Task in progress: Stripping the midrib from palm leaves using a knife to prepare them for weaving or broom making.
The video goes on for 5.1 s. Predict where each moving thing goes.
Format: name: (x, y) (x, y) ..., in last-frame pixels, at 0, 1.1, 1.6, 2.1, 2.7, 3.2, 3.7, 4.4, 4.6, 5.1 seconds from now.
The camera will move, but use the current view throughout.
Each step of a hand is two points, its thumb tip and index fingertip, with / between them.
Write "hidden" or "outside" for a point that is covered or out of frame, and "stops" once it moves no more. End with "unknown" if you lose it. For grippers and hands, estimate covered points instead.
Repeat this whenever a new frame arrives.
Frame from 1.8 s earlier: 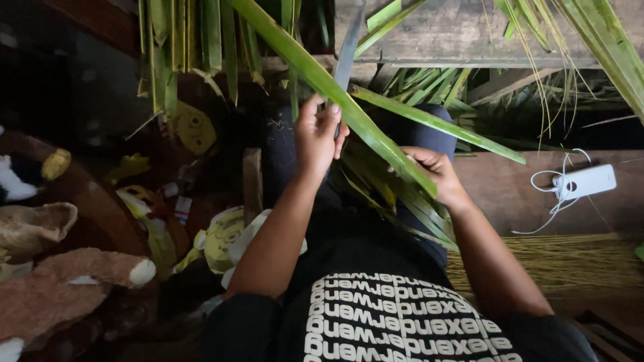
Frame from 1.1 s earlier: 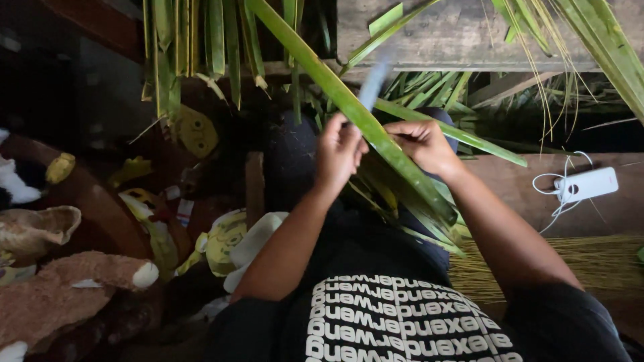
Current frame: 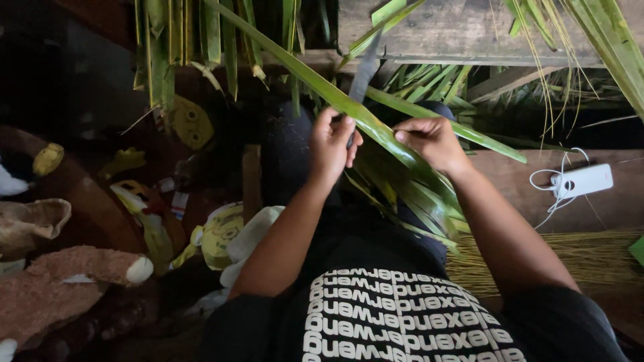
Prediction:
knife with black handle: (357, 93) (342, 94) (345, 102) (303, 86) (338, 93) (343, 97) (345, 97) (342, 96) (334, 101) (337, 121)
palm leaflet with midrib: (357, 113) (352, 112) (350, 120) (336, 108) (334, 102) (340, 99) (342, 101) (340, 98) (339, 96) (343, 105)
left hand: (347, 119)/(345, 112) (337, 113)/(339, 107) (339, 118)/(337, 109) (305, 103)/(306, 97) (332, 115)/(328, 94) (336, 119)/(331, 88) (337, 121)/(332, 92) (339, 117)/(330, 97) (333, 118)/(320, 98) (346, 143)/(325, 108)
right hand: (397, 141)/(395, 138) (389, 133)/(386, 129) (368, 131)/(361, 122) (380, 127)/(376, 122) (345, 115)/(336, 111) (351, 102)/(344, 107) (349, 106)/(354, 110) (347, 107)/(353, 110) (360, 92)/(359, 101) (350, 116)/(352, 103)

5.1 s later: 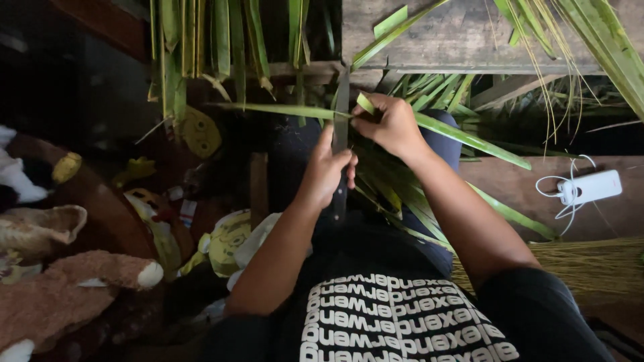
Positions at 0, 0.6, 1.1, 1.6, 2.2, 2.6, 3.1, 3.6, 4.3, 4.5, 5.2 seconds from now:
knife with black handle: (341, 131) (362, 130) (329, 100) (341, 113) (350, 131) (367, 135) (370, 146) (366, 144) (360, 138) (352, 133) (345, 130)
palm leaflet with midrib: (347, 116) (404, 141) (376, 131) (366, 130) (353, 127) (349, 116) (346, 124) (346, 115) stops
left hand: (350, 152)/(330, 118) (354, 157)/(339, 126) (334, 117)/(321, 87) (342, 134)/(341, 115) (353, 149)/(353, 130) (363, 157)/(360, 126) (359, 170)/(361, 134) (355, 169)/(360, 134) (356, 161)/(348, 130) (350, 156)/(342, 126) (345, 148)/(333, 121)
right hand: (354, 126)/(356, 113) (368, 112)/(359, 100) (402, 146)/(397, 147) (397, 145)/(393, 147) (393, 145)/(390, 147) (377, 137)/(374, 139) (380, 142)/(374, 138) (379, 143)/(377, 157) (365, 147)/(366, 156) (369, 149)/(369, 161) (373, 148)/(368, 147)

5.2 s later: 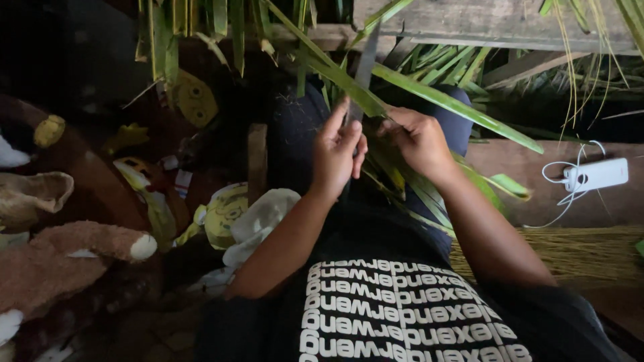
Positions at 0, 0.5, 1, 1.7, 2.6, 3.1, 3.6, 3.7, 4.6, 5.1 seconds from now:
knife with black handle: (356, 106) (356, 106) (355, 106) (361, 101) (351, 95) (341, 93) (311, 77) (302, 75) (365, 105) (375, 112)
palm leaflet with midrib: (354, 93) (356, 96) (356, 97) (359, 102) (347, 95) (338, 93) (341, 106) (341, 105) (348, 100) (356, 110)
left hand: (355, 125)/(344, 95) (356, 128)/(343, 98) (355, 123)/(341, 96) (359, 122)/(348, 97) (348, 117)/(337, 93) (339, 114)/(325, 89) (312, 98)/(299, 77) (304, 96)/(292, 76) (360, 125)/(350, 96) (370, 136)/(368, 110)
right hand: (384, 127)/(379, 125) (397, 137)/(384, 118) (383, 129)/(379, 127) (386, 125)/(379, 122) (377, 128)/(370, 121) (348, 118)/(341, 112) (361, 118)/(355, 113) (365, 115)/(360, 111) (376, 134)/(376, 129) (384, 136)/(381, 131)

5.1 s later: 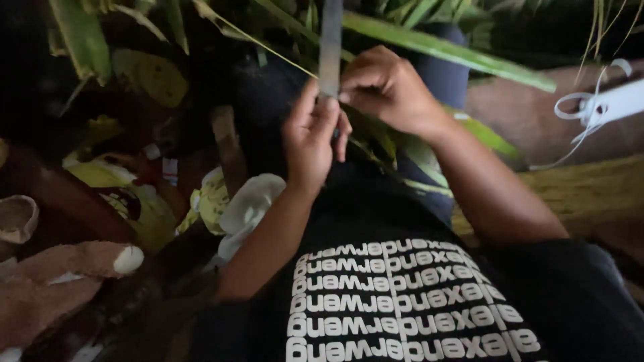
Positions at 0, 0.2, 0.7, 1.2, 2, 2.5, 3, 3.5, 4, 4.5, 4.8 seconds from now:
knife with black handle: (329, 72) (287, 57) (304, 65) (319, 78) (361, 100) (356, 100) (347, 97) (347, 92) (326, 71) (301, 60) (281, 62)
palm leaflet with midrib: (307, 73) (316, 78) (326, 81) (295, 69) (319, 59) (320, 69) (310, 61) (314, 72) (308, 59) (309, 66) (281, 71)
left hand: (327, 103)/(321, 70) (296, 85)/(285, 47) (310, 99)/(307, 71) (325, 108)/(326, 80) (353, 128)/(339, 84) (352, 128)/(338, 83) (344, 117)/(334, 78) (342, 116)/(334, 83) (325, 101)/(311, 67) (304, 89)/(284, 57) (290, 92)/(265, 63)
right hand: (346, 99)/(341, 94) (369, 101)/(362, 82) (373, 115)/(370, 113) (375, 119)/(372, 118) (369, 105)/(369, 96) (367, 99)/(366, 98) (366, 102)/(359, 96) (365, 100)/(358, 90) (369, 97)/(359, 82) (356, 91)/(346, 89) (335, 118)/(328, 113)

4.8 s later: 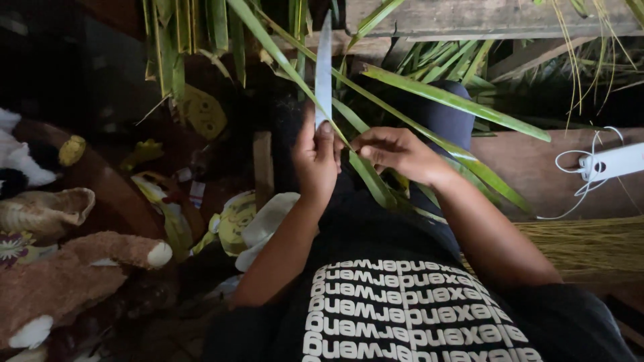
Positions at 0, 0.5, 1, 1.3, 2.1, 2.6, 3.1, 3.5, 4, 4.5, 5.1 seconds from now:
knife with black handle: (323, 104) (368, 119) (340, 102) (357, 107) (346, 105) (357, 110) (322, 79) (320, 87) (381, 133) (347, 120) (361, 127)
palm leaflet with midrib: (322, 111) (338, 100) (348, 107) (349, 101) (341, 102) (342, 93) (336, 87) (348, 64) (346, 98) (334, 103) (343, 104)
left hand: (326, 128)/(310, 104) (362, 144)/(351, 108) (339, 127)/(330, 98) (353, 134)/(343, 105) (344, 128)/(333, 102) (355, 132)/(344, 108) (319, 100)/(308, 80) (331, 111)/(298, 80) (378, 152)/(369, 115) (349, 136)/(335, 101) (360, 143)/(349, 109)
right hand: (363, 153)/(356, 148) (375, 131)/(370, 128) (388, 144)/(384, 141) (386, 136)/(379, 129) (383, 141)/(377, 136) (373, 133)/(363, 126) (384, 130)/(380, 128) (393, 116)/(388, 114) (389, 138)/(384, 134) stops

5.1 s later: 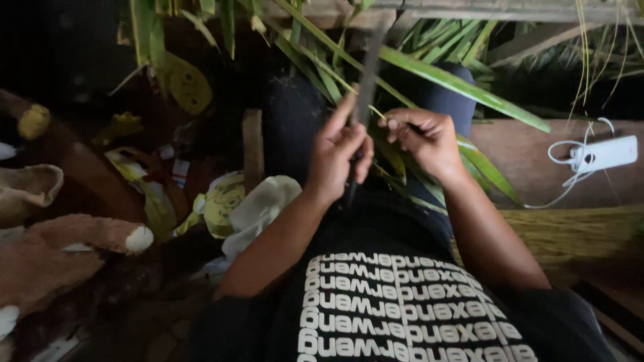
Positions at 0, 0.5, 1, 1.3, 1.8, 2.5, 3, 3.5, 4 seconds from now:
knife with black handle: (362, 109) (379, 125) (338, 104) (327, 100) (361, 113) (357, 110) (339, 98) (323, 81) (355, 99)
palm leaflet with midrib: (342, 82) (345, 85) (335, 74) (330, 87) (327, 71) (326, 72) (329, 80) (334, 92) (327, 71)
left hand: (360, 126)/(349, 89) (371, 140)/(362, 102) (339, 121)/(329, 87) (329, 114)/(316, 81) (360, 131)/(347, 94) (354, 128)/(342, 91) (341, 116)/(328, 81) (323, 103)/(308, 71) (352, 123)/(338, 90)
right hand: (392, 126)/(385, 122) (385, 122)/(379, 120) (384, 120)/(377, 119) (382, 127)/(376, 124) (373, 112)/(369, 106) (381, 119)/(375, 114) (383, 125)/(376, 121) (383, 133)/(376, 131) (370, 110)/(366, 105)

